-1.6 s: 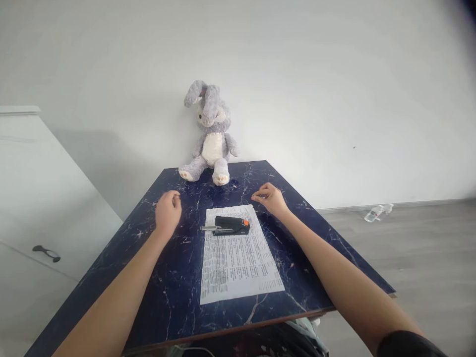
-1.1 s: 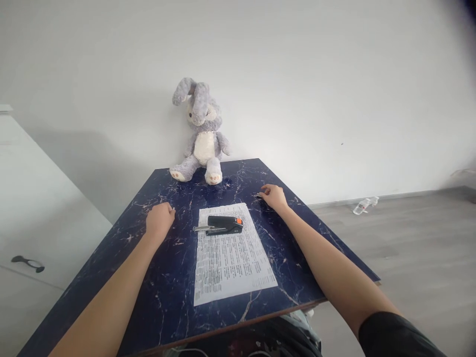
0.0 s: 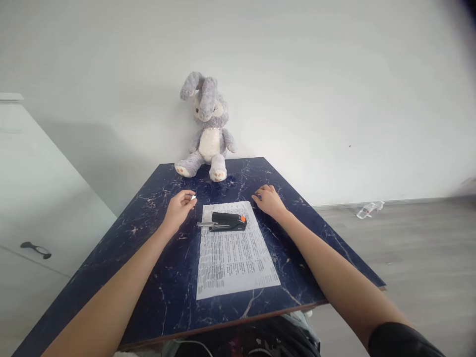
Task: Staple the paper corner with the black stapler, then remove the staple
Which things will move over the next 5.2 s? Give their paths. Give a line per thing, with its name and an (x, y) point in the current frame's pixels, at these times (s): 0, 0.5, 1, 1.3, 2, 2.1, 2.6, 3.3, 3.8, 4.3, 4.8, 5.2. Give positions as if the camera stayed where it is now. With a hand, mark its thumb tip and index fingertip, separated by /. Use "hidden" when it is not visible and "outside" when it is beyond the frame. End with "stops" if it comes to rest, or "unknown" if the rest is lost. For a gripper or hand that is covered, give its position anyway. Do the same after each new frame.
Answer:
black stapler with orange button: (228, 222) (228, 222) (233, 214) (234, 214) (234, 215) (234, 215) (234, 214) (233, 214) (234, 214) (234, 215) (240, 204) (259, 205)
printed white paper: (234, 250) (234, 250) (234, 250) (234, 250) (234, 250) (234, 250) (234, 250) (234, 250) (234, 250) (234, 250) (234, 249) (223, 251)
small silver strip of staples: (193, 197) (193, 200) (202, 205) (205, 206) (213, 211) (213, 211) (212, 211) hidden hidden hidden hidden hidden
left hand: (199, 200)/(196, 196) (201, 201)/(201, 198) (208, 206)/(210, 205) (210, 206)/(212, 204) (215, 212)/(216, 211) (216, 213)/(217, 209) (216, 210)/(217, 211) (220, 214)/(219, 218) (221, 219)/(220, 221) (211, 219)/(214, 214) (219, 216)/(220, 209) (221, 224)/(222, 213)
right hand: (252, 196)/(254, 197) (237, 205)/(233, 199) (231, 219)/(231, 215) (232, 220)/(232, 216) (232, 220)/(231, 216) (233, 220)/(231, 216) (232, 220)/(231, 215) (232, 220)/(231, 215) (233, 220)/(231, 215) (232, 221)/(230, 215) (239, 208)/(237, 204) (260, 210)/(256, 207)

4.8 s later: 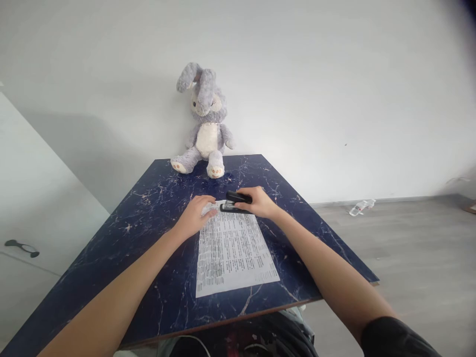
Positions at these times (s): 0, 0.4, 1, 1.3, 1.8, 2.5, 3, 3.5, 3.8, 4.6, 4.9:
black stapler with orange button: (238, 201) (257, 203) (246, 218) (247, 214) (245, 218) (241, 219) (240, 223) (239, 227) (248, 221) (225, 224) (273, 215)
printed white paper: (233, 247) (222, 249) (206, 250) (202, 251) (203, 249) (211, 251) (211, 250) (211, 250) (211, 250) (224, 249) (262, 235)
left hand: (216, 213)/(217, 206) (218, 221)/(220, 210) (219, 227)/(232, 220) (219, 224)/(225, 220) (223, 231)/(232, 220) (232, 242)/(238, 221) (229, 235)/(236, 222) (228, 234)/(237, 222) (228, 235)/(236, 218) (191, 202)/(201, 203) (194, 202)/(204, 205)
right hand: (237, 206)/(235, 201) (258, 207)/(254, 204) (248, 224)/(240, 218) (247, 222)/(240, 216) (244, 225)/(237, 219) (231, 218)/(229, 222) (229, 211)/(236, 220) (227, 218)/(234, 223) (239, 206)/(249, 216) (223, 213)/(225, 214) (266, 187)/(260, 192)

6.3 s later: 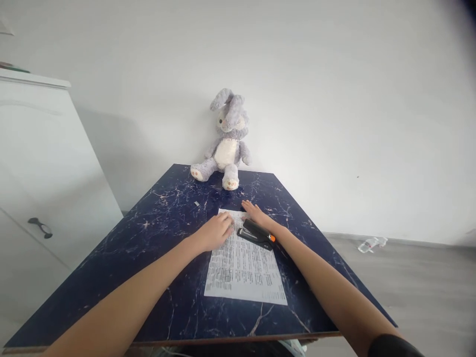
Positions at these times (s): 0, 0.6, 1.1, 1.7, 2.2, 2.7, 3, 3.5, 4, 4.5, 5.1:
black stapler with orange button: (257, 235) (251, 229) (254, 230) (243, 222) (252, 224) (254, 228) stops
small silver strip of staples: hidden hidden hidden hidden (215, 204) (241, 228) (272, 212) (273, 209) hidden hidden hidden
small silver strip of staples: (197, 203) (197, 203) (197, 203) (197, 203) (197, 203) (197, 203) (201, 206) (208, 210) (222, 209) (227, 211) hidden
left hand: (234, 228)/(237, 225) (239, 249)/(233, 227) (239, 248)/(237, 214) (225, 205)/(229, 211) (221, 204)/(221, 206) (239, 231)/(236, 231) (208, 206)/(208, 199) (204, 213)/(211, 212) (225, 208)/(228, 208) (229, 213)/(231, 208) (233, 227)/(237, 221)
right hand: (244, 216)/(241, 206) (250, 235)/(248, 228) (268, 235)/(253, 223) (251, 223)/(236, 219) (254, 233)/(251, 225) (244, 232)/(240, 230) (271, 211)/(271, 215) (279, 214)/(275, 212) (268, 215)/(263, 214) stops

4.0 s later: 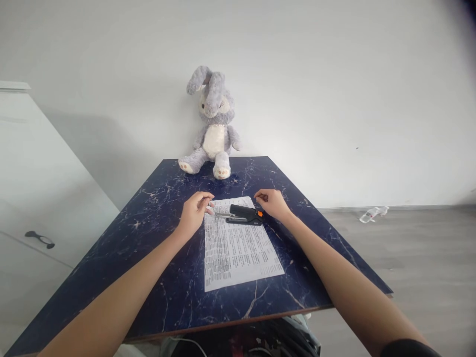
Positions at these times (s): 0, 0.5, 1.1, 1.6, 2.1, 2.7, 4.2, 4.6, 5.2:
black stapler with orange button: (245, 215) (245, 215) (245, 215) (245, 215) (245, 215) (241, 215) (255, 217) (255, 218) (251, 222)
printed white paper: (239, 243) (239, 243) (239, 243) (239, 243) (239, 243) (239, 243) (215, 252) (214, 252) (219, 252)
left hand: (212, 198)/(215, 198) (217, 203)/(219, 198) (223, 216)/(227, 210) (225, 216)/(227, 211) (225, 217)/(228, 217) (225, 218)/(225, 210) (229, 225)/(236, 220) (233, 238)/(242, 223) (239, 244)/(248, 225)
right hand: (259, 199)/(254, 200) (259, 201)/(254, 201) (257, 202)/(253, 203) (257, 204)/(252, 204) (253, 197)/(251, 202) (240, 216)/(239, 213) (254, 222)/(249, 217) (254, 224)/(251, 219) (249, 230)/(244, 224)

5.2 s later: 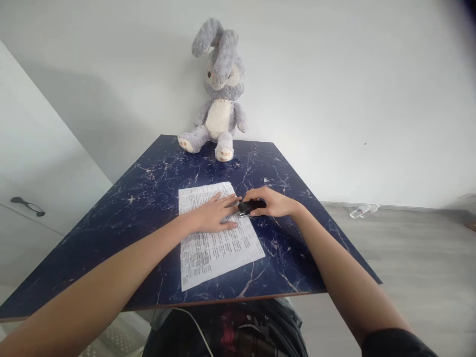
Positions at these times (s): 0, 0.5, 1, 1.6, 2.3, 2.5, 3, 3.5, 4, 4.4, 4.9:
black stapler with orange button: (253, 206) (253, 207) (250, 209) (248, 210) (256, 210) (270, 199) (247, 196) (249, 200) (248, 196) (230, 200) (284, 218)
printed white paper: (216, 233) (217, 232) (217, 232) (217, 232) (217, 232) (217, 232) (217, 232) (217, 232) (217, 232) (223, 233) (261, 229)
left hand: (238, 228)/(248, 210) (233, 217)/(240, 204) (237, 216)/(240, 205) (237, 214)/(242, 204) (235, 214)/(241, 204) (235, 214)/(242, 203) (238, 220)/(239, 208) (236, 219)/(239, 208) (222, 185)/(223, 196) (207, 177)/(209, 191) (207, 177)/(205, 193)
right hand: (250, 215)/(245, 208) (250, 217)/(246, 209) (241, 199)/(250, 208) (237, 201)/(243, 210) (245, 195)/(256, 208) (260, 182)/(265, 194) (247, 176)/(247, 194) (245, 180)/(249, 199) (240, 183)/(250, 196) (222, 196)/(231, 201) (286, 180)/(283, 187)

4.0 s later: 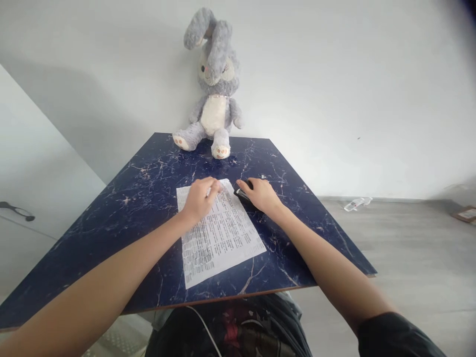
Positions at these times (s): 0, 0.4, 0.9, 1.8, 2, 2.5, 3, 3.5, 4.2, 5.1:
black stapler with orange button: (246, 193) (228, 198) (282, 214) (226, 214) (213, 214) (252, 213) (250, 209) (245, 202) (239, 201) (238, 183)
printed white paper: (216, 231) (222, 232) (260, 226) (202, 238) (188, 241) (232, 237) (236, 230) stops
left hand: (219, 182)/(221, 194) (204, 175)/(206, 189) (204, 175)/(203, 192) (197, 174)/(191, 193) (198, 175)/(193, 193) (214, 189)/(214, 195) (215, 194)/(219, 190) (215, 192)/(220, 189) (210, 178)/(217, 182) (212, 182)/(214, 178)
right hand: (238, 180)/(247, 193) (220, 194)/(229, 199) (284, 176)/(280, 184) unknown

